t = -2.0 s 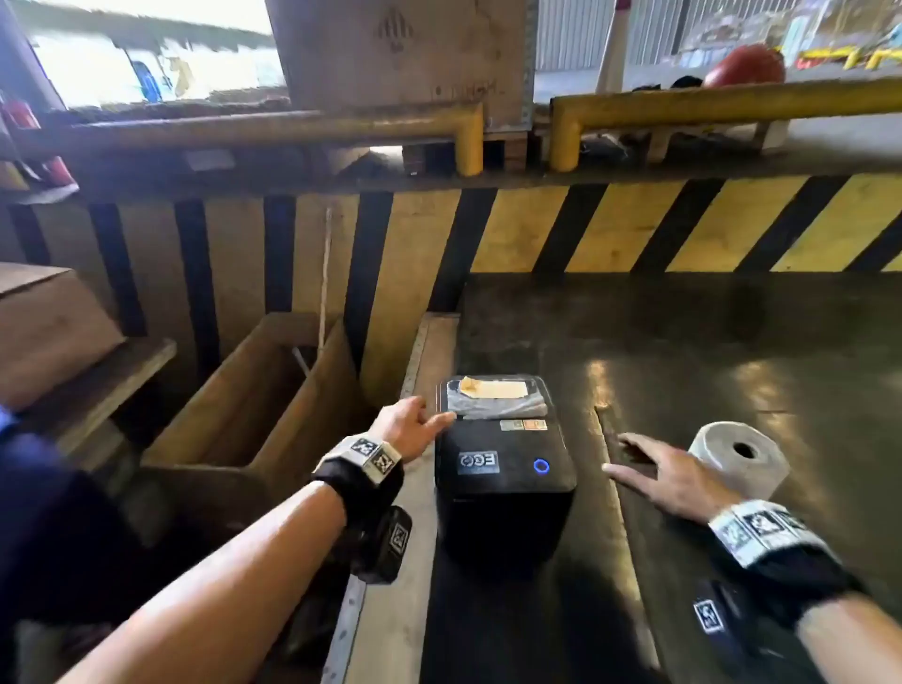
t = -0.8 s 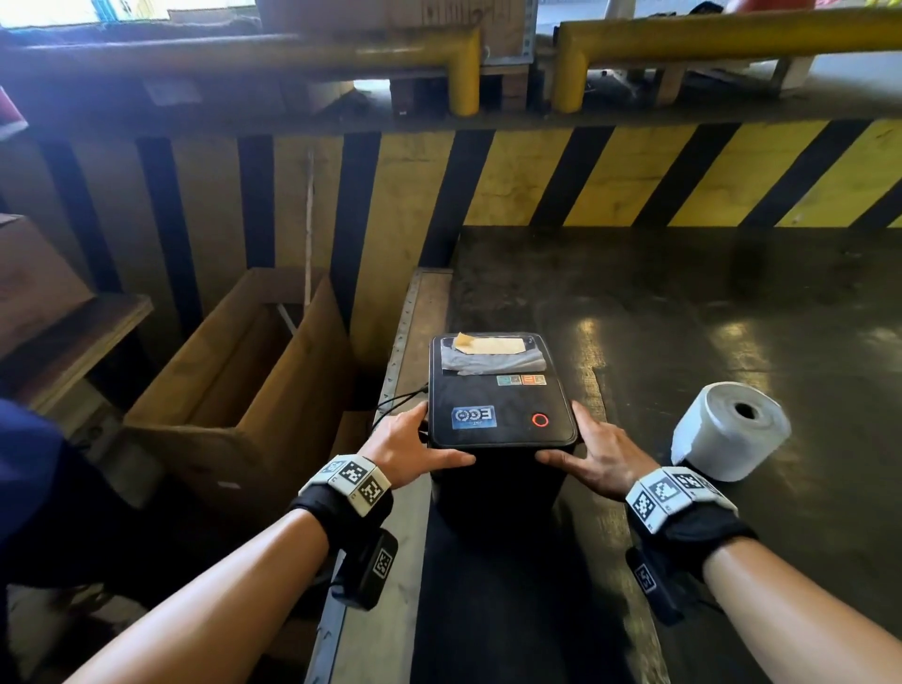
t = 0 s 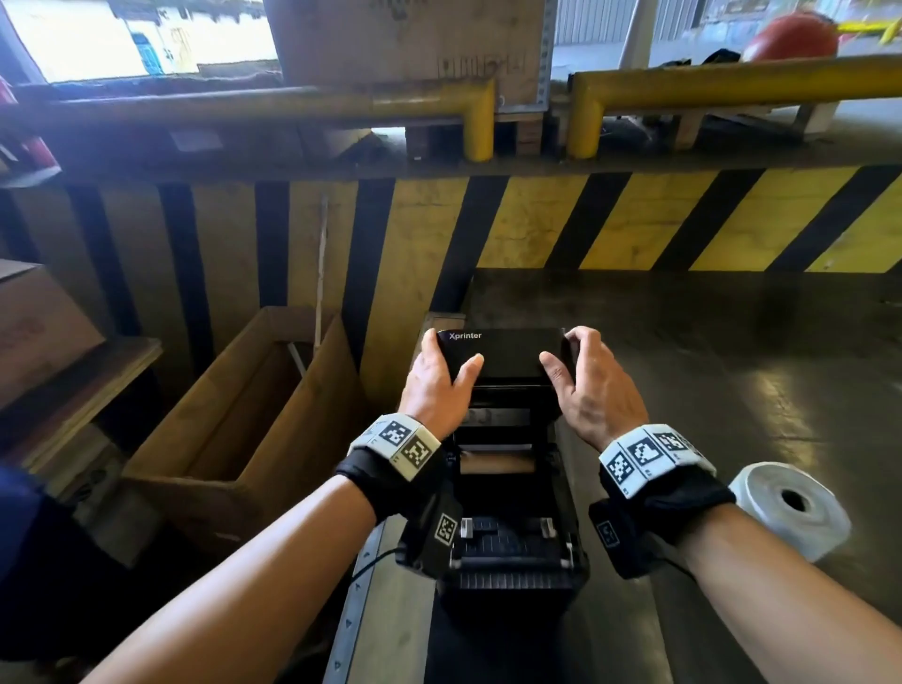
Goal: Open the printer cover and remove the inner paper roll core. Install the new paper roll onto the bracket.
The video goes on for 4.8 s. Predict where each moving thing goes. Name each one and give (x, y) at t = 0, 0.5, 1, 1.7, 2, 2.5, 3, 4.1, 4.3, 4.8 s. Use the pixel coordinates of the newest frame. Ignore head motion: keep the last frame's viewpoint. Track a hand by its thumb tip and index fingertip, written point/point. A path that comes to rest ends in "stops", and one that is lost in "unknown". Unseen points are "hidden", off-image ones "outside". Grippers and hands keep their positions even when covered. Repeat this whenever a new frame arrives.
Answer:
brown cardboard core: (496, 463) (496, 463) (499, 461) (523, 426) (607, 471) (777, 531) (799, 613) outside outside outside
black roll spindle bracket: hidden hidden (543, 460) (579, 423) (671, 478) (866, 550) (875, 622) (848, 671) (842, 668) (825, 669)
black bracket end plate: hidden hidden (459, 458) (469, 411) (541, 444) (669, 503) (690, 650) hidden hidden hidden
left hand: (477, 354)/(437, 330) (466, 328)/(436, 308) (475, 462)/(457, 435) (484, 435)/(487, 422) (547, 477)/(555, 459) (679, 511)/(688, 502) outside/(666, 670) outside/(675, 665) outside/(669, 663) (730, 575)/(688, 510)
right hand: (542, 357)/(567, 339) (538, 331)/(551, 305) (523, 491)/(539, 445) (586, 430)/(568, 401) (680, 472)/(662, 447) (853, 538)/(832, 522) (859, 605)/(855, 605) (882, 653)/(868, 653) (880, 653)/(871, 656) (807, 498)/(815, 498)

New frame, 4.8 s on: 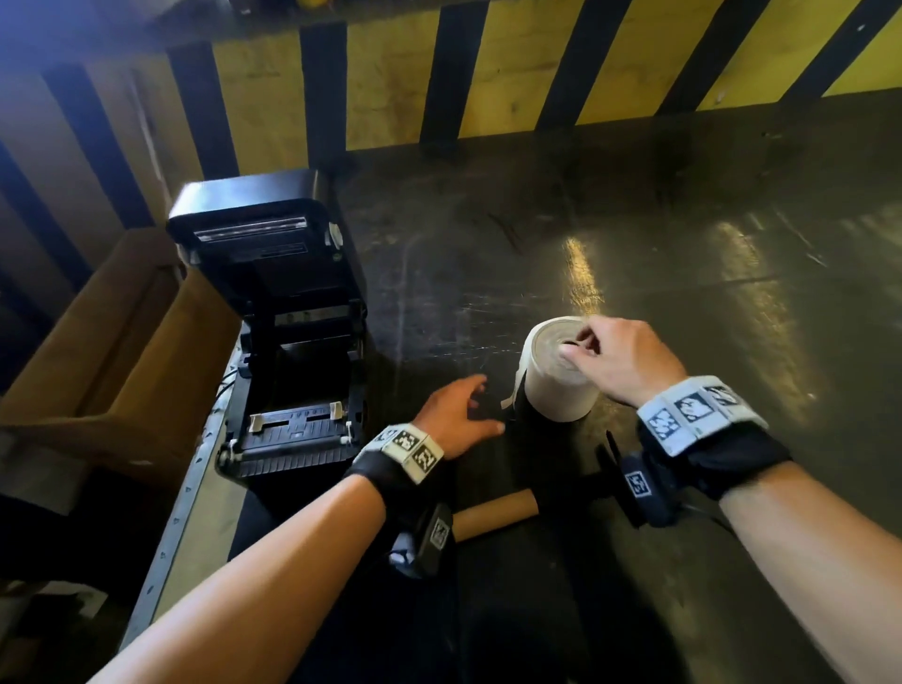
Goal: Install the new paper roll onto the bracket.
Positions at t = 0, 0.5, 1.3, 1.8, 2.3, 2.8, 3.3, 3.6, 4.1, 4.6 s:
black roll spindle bracket: (589, 487) (589, 487) (589, 487) (589, 487) (589, 487) (589, 487) (596, 485) (594, 485) (631, 463) (638, 339)
white paper roll: (558, 369) (565, 369) (545, 350) (506, 365) (488, 402) (490, 400) (489, 403) (491, 404) (489, 403) (488, 321)
small white tape piece: hidden hidden (560, 361) (530, 371) (591, 352) (615, 414) stops
left hand: (503, 427)/(485, 374) (517, 415)/(532, 374) (530, 348)/(513, 313) (499, 344)/(480, 331) (493, 383)/(462, 360) (491, 392)/(462, 355) (493, 400)/(457, 353) (496, 402)/(459, 352) (492, 399)/(463, 357) (472, 316)/(461, 284)
right hand: (561, 347)/(579, 345) (531, 355)/(556, 333) (588, 319)/(580, 323) (528, 391)/(527, 375) (598, 351)/(599, 358) (617, 429)/(617, 423) (628, 469)/(632, 461) (614, 478)/(623, 456) (657, 459)/(663, 451) (663, 342)/(662, 337)

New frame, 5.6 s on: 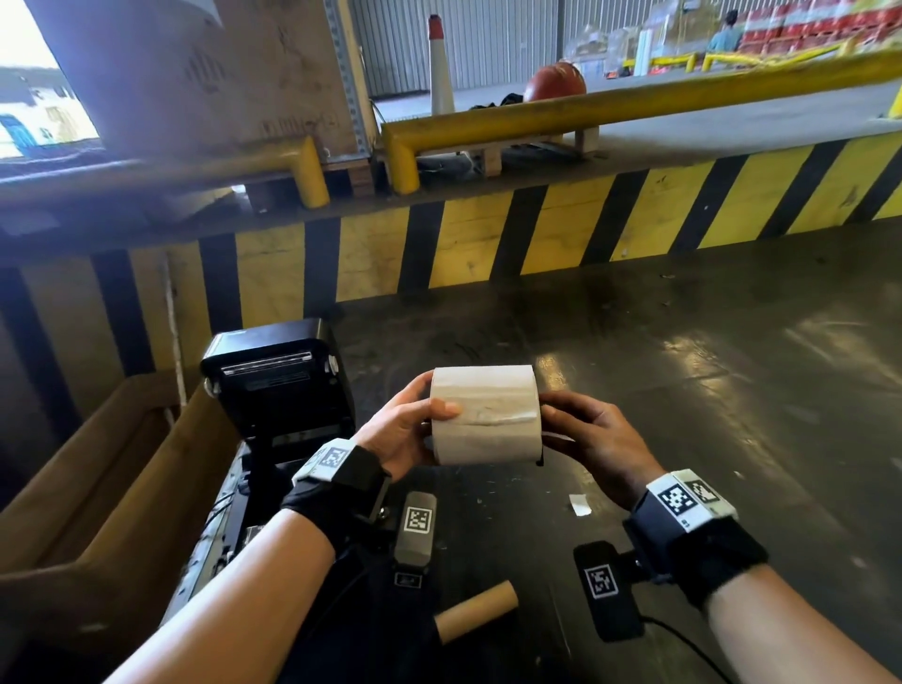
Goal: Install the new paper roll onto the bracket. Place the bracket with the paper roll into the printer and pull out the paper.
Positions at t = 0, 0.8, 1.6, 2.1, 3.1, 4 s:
black roll spindle bracket: (541, 423) hidden (552, 469) (546, 464) (446, 423) (337, 420)
black bracket end plate: hidden hidden hidden (428, 552) (332, 453) (223, 447)
white paper roll: (485, 415) (491, 490) (512, 510) (505, 506) (390, 457) (280, 436)
left hand: (458, 416)/(465, 379) (471, 502)/(462, 454) (421, 634)/(401, 592) (410, 563)/(408, 553) (314, 455)/(323, 424) (246, 434)/(269, 432)
right hand: (543, 413)/(532, 401) (498, 460)/(504, 469) (525, 488)/(520, 489) (520, 490)/(517, 479) (402, 436)/(408, 426) (308, 384)/(305, 403)

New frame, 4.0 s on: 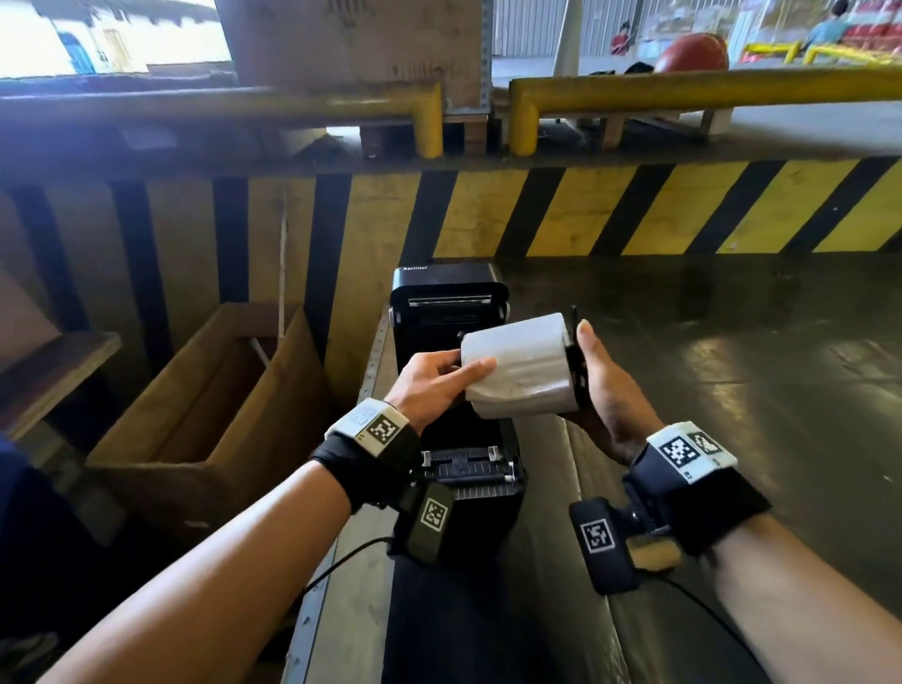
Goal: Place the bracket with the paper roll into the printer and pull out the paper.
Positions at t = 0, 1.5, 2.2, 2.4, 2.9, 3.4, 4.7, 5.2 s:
black roll spindle bracket: (576, 360) (490, 383) (493, 397) (491, 395) hidden hidden hidden hidden
black bracket end plate: (461, 369) (413, 388) (418, 405) (417, 404) hidden hidden hidden hidden
white paper roll: (519, 367) (451, 393) (456, 408) stops
left hand: (495, 359)/(490, 363) (438, 398)/(415, 379) (442, 417)/(419, 391) (433, 412)/(411, 396) (436, 430)/(425, 436) (433, 442)/(424, 448) (450, 458)/(450, 447) (449, 463)/(451, 465)
right hand: (571, 320)/(538, 340) (491, 388)/(488, 385) (499, 403)/(496, 400) (490, 392)/(504, 419) (485, 431)/(491, 436) (484, 438)/(488, 440) (482, 443)/(489, 440) (488, 441)/(500, 435)

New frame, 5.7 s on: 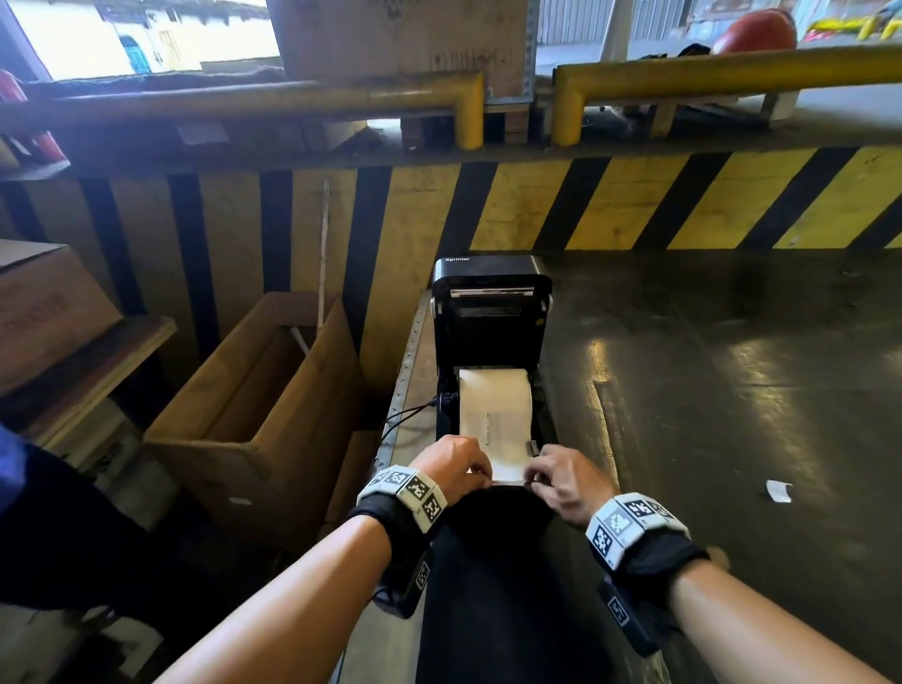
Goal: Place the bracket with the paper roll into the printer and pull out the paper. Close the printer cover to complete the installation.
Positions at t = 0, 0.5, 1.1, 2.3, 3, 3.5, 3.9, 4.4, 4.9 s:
black printer cover: (490, 307) (490, 307) (490, 307) (497, 320) (498, 404) stops
white paper roll: (495, 406) (494, 414) (496, 410) (502, 514) stops
left hand: (490, 476)/(489, 472) (476, 514)/(476, 508) (483, 547)/(483, 535) (467, 308)/(448, 289) (476, 445)/(439, 401) (477, 451)/(453, 404) (479, 450)/(444, 403) stops
right hand: (528, 486)/(526, 489) (535, 516)/(533, 518) (534, 550)/(531, 540) (533, 312)/(556, 298) (534, 446)/(568, 409) (526, 455)/(556, 407) (531, 455)/(558, 407) (531, 455)/(560, 408) (529, 453)/(553, 411)

